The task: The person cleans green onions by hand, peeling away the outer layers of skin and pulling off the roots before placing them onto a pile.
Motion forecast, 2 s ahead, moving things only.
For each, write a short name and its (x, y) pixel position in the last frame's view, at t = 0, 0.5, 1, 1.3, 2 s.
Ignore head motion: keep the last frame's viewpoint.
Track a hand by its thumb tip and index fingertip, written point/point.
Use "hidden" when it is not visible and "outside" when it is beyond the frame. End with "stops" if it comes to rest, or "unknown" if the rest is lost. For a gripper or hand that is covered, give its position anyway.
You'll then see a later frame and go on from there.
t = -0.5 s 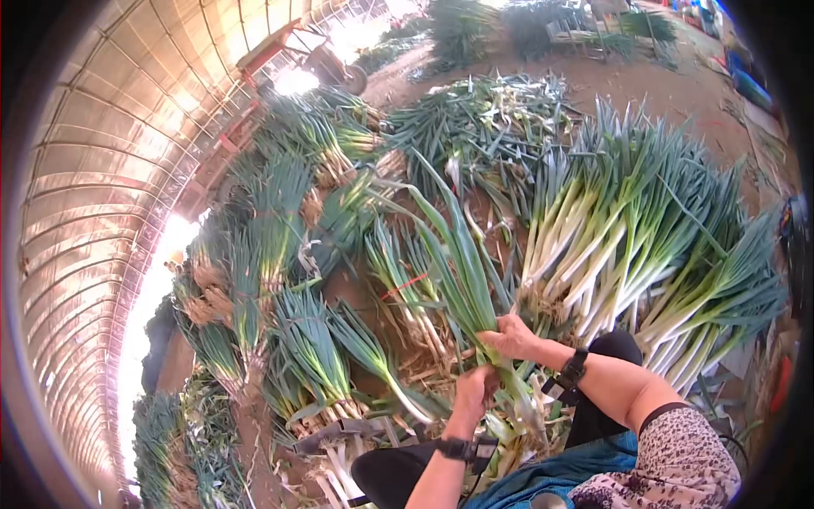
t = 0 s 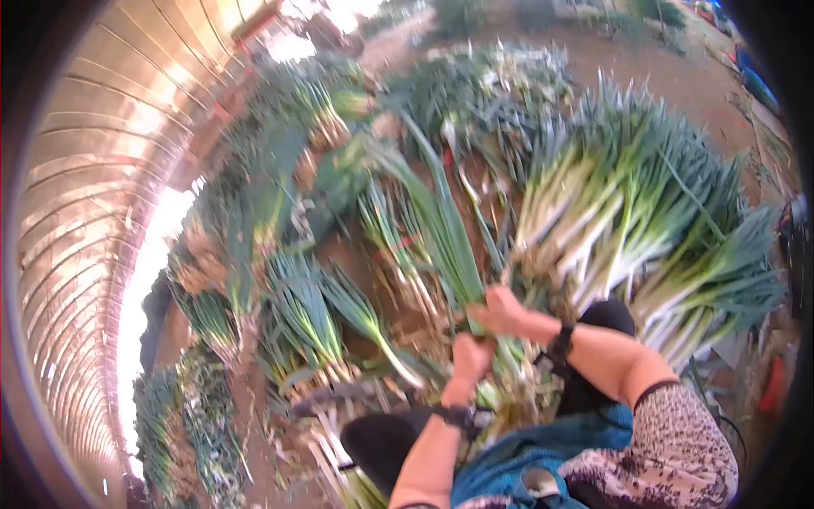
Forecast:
large green onion with long leaves: (471, 295) (482, 278) (476, 290) (471, 295) (457, 296)
strip of onion outer skin: hidden (480, 345) (478, 331) (479, 346) (477, 389)
left hand: (493, 335)/(488, 342) (492, 348)/(493, 343) (481, 327)/(483, 326) (474, 333)/(481, 335) (499, 376)/(495, 377)
right hand: (468, 313)/(487, 310) (480, 277)/(473, 286) (472, 289)/(467, 293) (467, 292)/(459, 296) (456, 301)/(446, 296)

